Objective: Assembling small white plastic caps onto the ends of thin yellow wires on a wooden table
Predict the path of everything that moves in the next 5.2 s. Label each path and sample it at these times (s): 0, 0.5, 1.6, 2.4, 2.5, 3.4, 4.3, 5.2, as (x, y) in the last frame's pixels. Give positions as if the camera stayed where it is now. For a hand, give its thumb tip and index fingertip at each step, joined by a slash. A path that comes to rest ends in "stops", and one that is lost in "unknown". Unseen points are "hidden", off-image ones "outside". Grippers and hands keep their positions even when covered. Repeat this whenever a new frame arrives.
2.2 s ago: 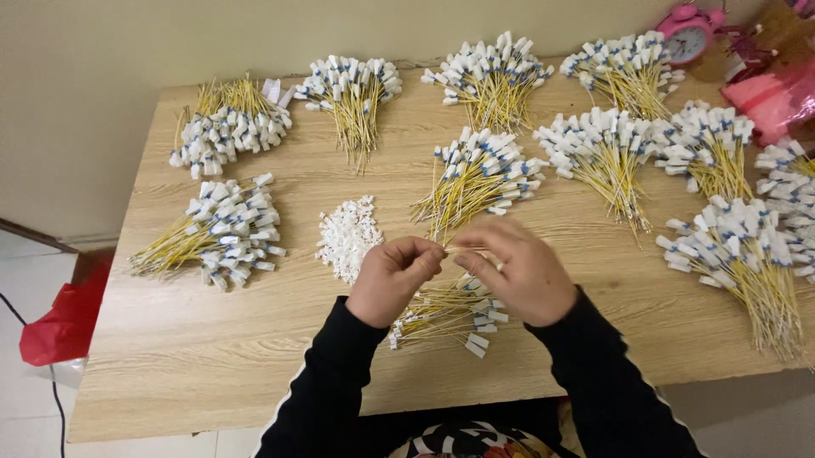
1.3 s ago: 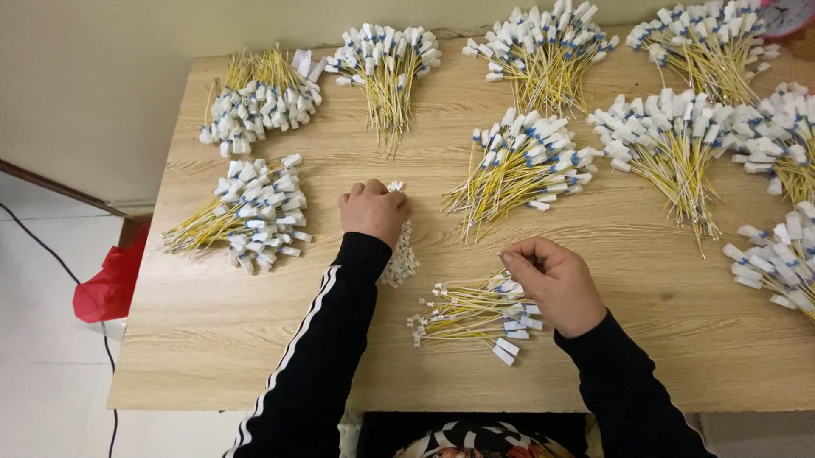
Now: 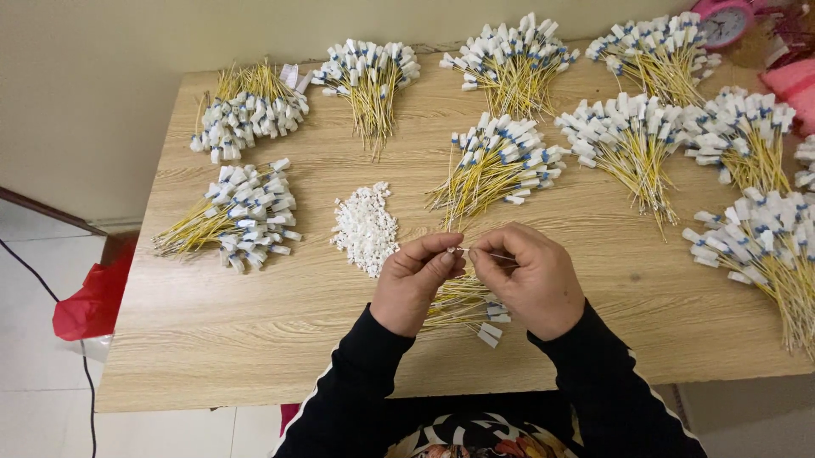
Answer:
yellow wire with white connector: (502, 257) (501, 260) (498, 263) (498, 267) (498, 267) (498, 267) (492, 277) hidden
small white plastic cap: (452, 251) (455, 254) (454, 254) (455, 258) (455, 258) (456, 257) (450, 269) hidden
left hand: (450, 255)/(455, 240) (455, 260)/(457, 246) (448, 258)/(453, 245) (451, 260)/(457, 248) (451, 260)/(458, 248) (452, 261)/(456, 248) (449, 272)/(450, 258) (465, 155)/(456, 162)
right hand: (473, 253)/(477, 251) (471, 254)/(477, 256) (467, 259)/(470, 259) (472, 255)/(476, 265) (472, 255)/(477, 264) (473, 253)/(477, 265) (462, 266)/(466, 269) (473, 238)/(473, 226)

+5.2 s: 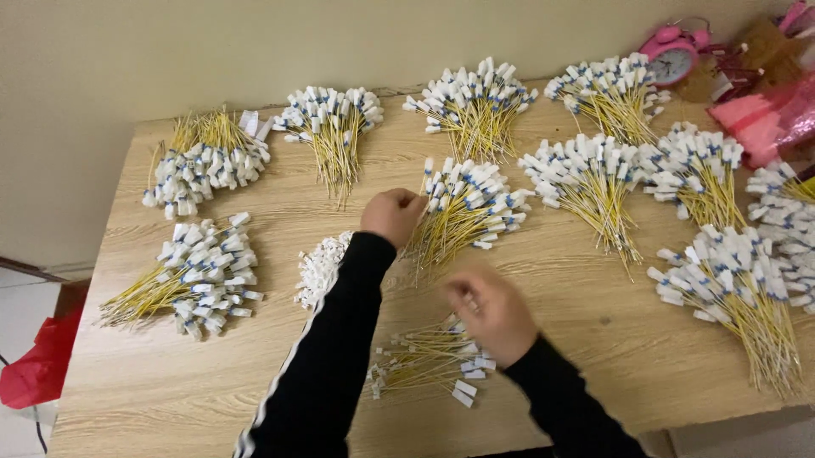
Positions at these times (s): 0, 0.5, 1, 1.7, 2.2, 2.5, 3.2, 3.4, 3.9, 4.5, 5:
yellow wire with white connector: (423, 193) (466, 282) (464, 333) (475, 317) (473, 312) (473, 311) (475, 342) (476, 337) (473, 339) (472, 339) (483, 332)
left hand: (432, 206)/(424, 211) (422, 300)/(427, 301) (428, 331)/(431, 328) (367, 265)/(365, 255) (362, 237)/(360, 235) (384, 265)/(382, 254) (426, 323)/(431, 310) stops
right hand: (442, 297)/(443, 284) (507, 253)/(511, 238) (440, 336)/(431, 333) (449, 310)/(447, 315) (448, 306)/(446, 308) (449, 307)/(448, 305) (452, 336)/(454, 338) (451, 339)/(452, 343) (443, 338)/(444, 346) (443, 343)/(441, 340) (451, 334)/(451, 344)

